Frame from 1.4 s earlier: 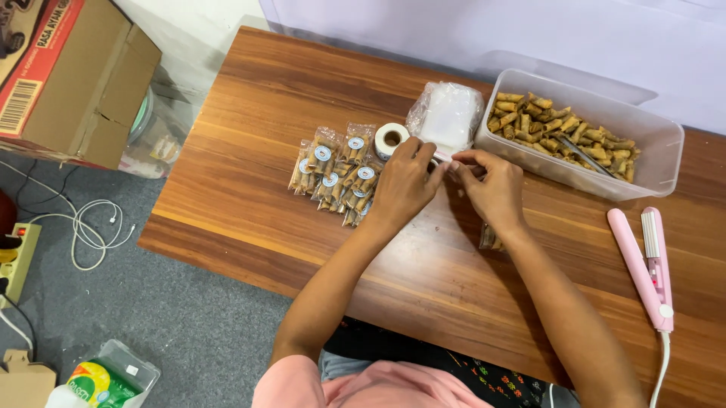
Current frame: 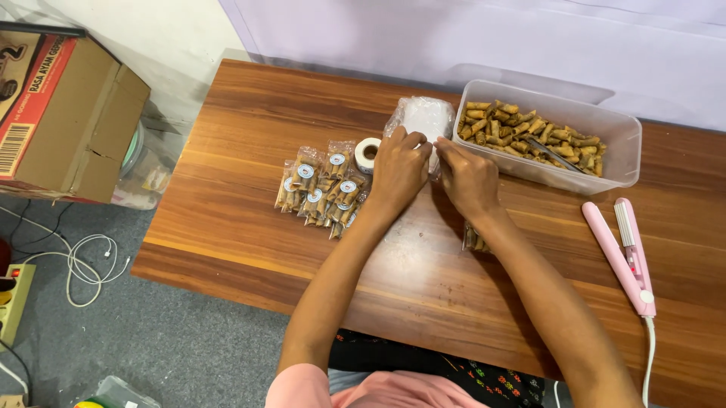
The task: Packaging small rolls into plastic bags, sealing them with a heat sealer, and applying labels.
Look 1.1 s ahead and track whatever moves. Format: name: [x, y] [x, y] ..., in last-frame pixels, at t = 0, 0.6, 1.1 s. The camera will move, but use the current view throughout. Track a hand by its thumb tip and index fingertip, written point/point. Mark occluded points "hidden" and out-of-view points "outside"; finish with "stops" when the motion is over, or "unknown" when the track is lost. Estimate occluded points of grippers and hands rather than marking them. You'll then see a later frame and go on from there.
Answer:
small clear empty plastic bag: [434, 159] [433, 158] [474, 181]
left hand: [426, 149]/[426, 155] [421, 146]/[423, 149] [474, 199]/[475, 160]
right hand: [441, 157]/[436, 150] [442, 156]/[435, 152] [484, 188]/[489, 175]

